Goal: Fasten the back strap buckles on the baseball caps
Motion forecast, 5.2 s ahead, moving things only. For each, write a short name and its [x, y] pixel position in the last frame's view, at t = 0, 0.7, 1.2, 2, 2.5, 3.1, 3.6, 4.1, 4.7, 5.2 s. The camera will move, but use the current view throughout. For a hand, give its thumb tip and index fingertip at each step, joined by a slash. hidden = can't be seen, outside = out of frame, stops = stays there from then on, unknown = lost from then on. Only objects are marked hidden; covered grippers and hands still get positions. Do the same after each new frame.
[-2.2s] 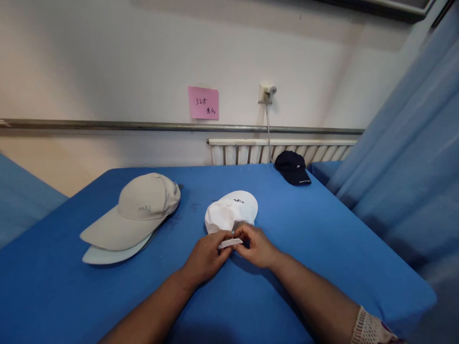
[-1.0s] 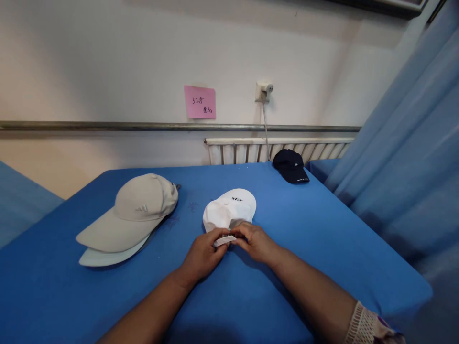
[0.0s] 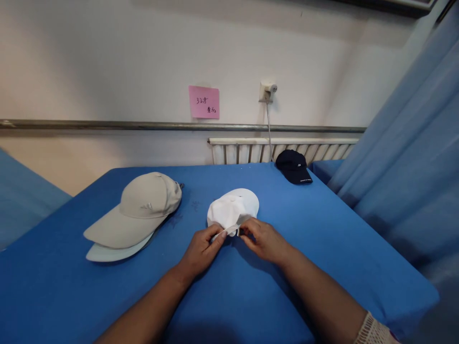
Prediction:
left hand: [226, 234]/[224, 243] [230, 239]/[218, 252] [230, 237]/[220, 251] [230, 238]/[219, 252] [233, 238]/[229, 253] [235, 242]/[231, 257] [236, 243]/[231, 259] [237, 243]/[234, 254] [234, 242]/[231, 252] [238, 245]/[234, 253]
right hand: [244, 238]/[240, 235] [245, 239]/[242, 236] [243, 241]/[240, 237] [245, 244]/[242, 240] [247, 244]/[246, 241] [248, 247]/[246, 243] [247, 248]/[245, 244] [245, 247]/[244, 243] [247, 245]/[244, 241] [245, 249]/[243, 244]

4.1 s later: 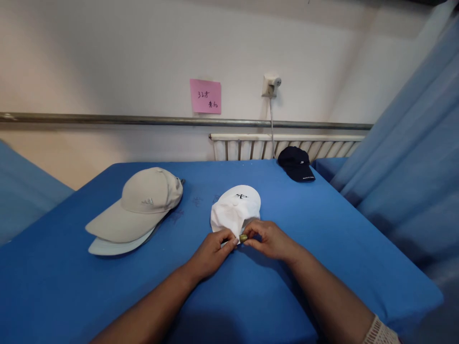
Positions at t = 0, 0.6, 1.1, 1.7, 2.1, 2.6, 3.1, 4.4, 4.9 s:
left hand: [238, 240]/[235, 250] [235, 239]/[231, 248] [238, 241]/[235, 249] [236, 241]/[235, 246] [235, 241]/[235, 245] [237, 241]/[235, 247] [236, 240]/[235, 246] [236, 241]/[234, 246] [233, 241]/[235, 235]

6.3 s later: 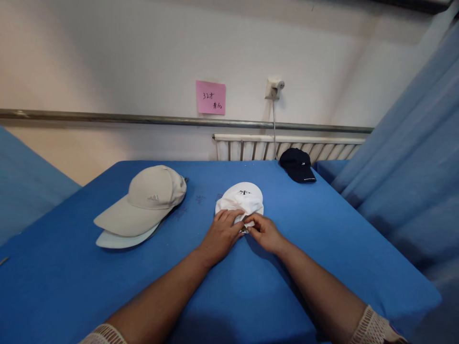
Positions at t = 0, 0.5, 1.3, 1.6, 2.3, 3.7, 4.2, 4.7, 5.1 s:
left hand: [244, 232]/[248, 223] [240, 230]/[243, 226] [238, 231]/[242, 231] [239, 237]/[242, 233] [240, 241]/[241, 238] [241, 241]/[245, 240] [243, 243]/[245, 239] [239, 244]/[247, 240] [237, 248]/[248, 240]
right hand: [248, 229]/[244, 224] [243, 232]/[239, 227] [245, 237]/[243, 229] [246, 233]/[243, 229] [249, 240]/[242, 234] [249, 235]/[248, 235] stops

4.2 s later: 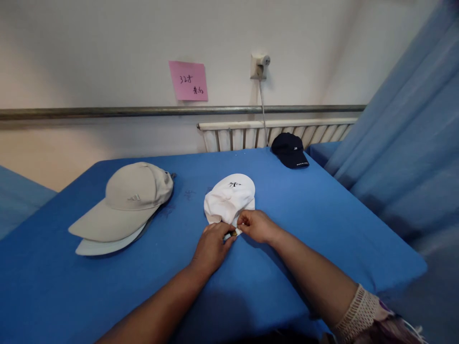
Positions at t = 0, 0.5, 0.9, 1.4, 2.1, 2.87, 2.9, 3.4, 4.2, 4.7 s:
left hand: [234, 237]/[236, 232] [230, 238]/[238, 234] [229, 242]/[239, 233] [229, 242]/[240, 235] [200, 212]/[196, 203] [216, 224]/[216, 225] [215, 224]/[215, 225] [210, 224]/[210, 212] [226, 225]/[230, 209] [224, 219]/[220, 220]
right hand: [241, 227]/[239, 227] [241, 226]/[240, 226] [240, 225]/[240, 225] [240, 224]/[239, 224] [240, 216]/[238, 217] [238, 210]/[243, 219] [239, 209]/[245, 219] [246, 207]/[247, 203] [231, 222]/[231, 212] [231, 222]/[235, 222]

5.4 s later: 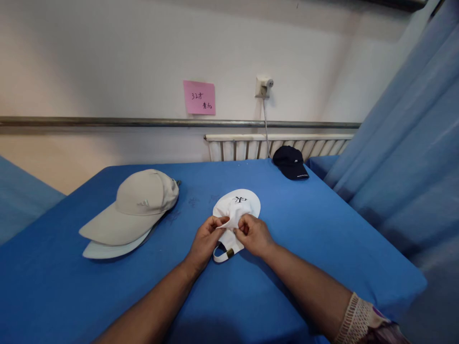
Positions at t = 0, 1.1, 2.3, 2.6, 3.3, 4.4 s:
white baseball cap with black logo: [235, 217] [235, 217] [236, 221] [236, 225] [227, 228] [229, 233]
left hand: [226, 229]/[221, 229] [222, 228]/[224, 230] [218, 235]/[220, 235] [213, 231]/[214, 228] [205, 216]/[205, 220] [218, 226]/[215, 225]
right hand: [237, 230]/[241, 231] [248, 226]/[249, 224] [255, 226]/[256, 225] [257, 230]/[255, 229] [255, 232]/[254, 231] [248, 234]/[254, 238]

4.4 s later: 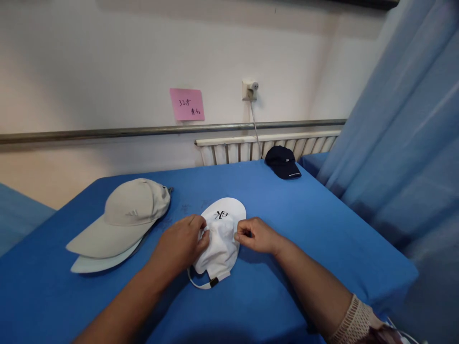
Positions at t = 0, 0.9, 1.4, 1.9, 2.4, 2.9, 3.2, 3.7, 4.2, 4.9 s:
white baseball cap with black logo: [219, 239] [225, 238] [223, 242] [224, 242] [226, 242] [224, 243] [224, 240] [227, 237] stops
left hand: [207, 233]/[205, 231] [203, 221]/[208, 220] [203, 225]/[204, 223] [204, 227]/[205, 224] [201, 226]/[202, 223] [204, 220]/[210, 221] [192, 211]/[196, 207] [179, 239]/[179, 237] [197, 238]/[196, 238] [183, 235]/[181, 235]
right hand: [238, 238]/[245, 242] [241, 229]/[239, 221] [235, 249]/[231, 220] [238, 234]/[237, 226] [246, 231]/[243, 228] [246, 233]/[243, 230] [246, 231]/[246, 227] [247, 227]/[248, 225] [249, 225]/[251, 223] [249, 224]/[251, 223]

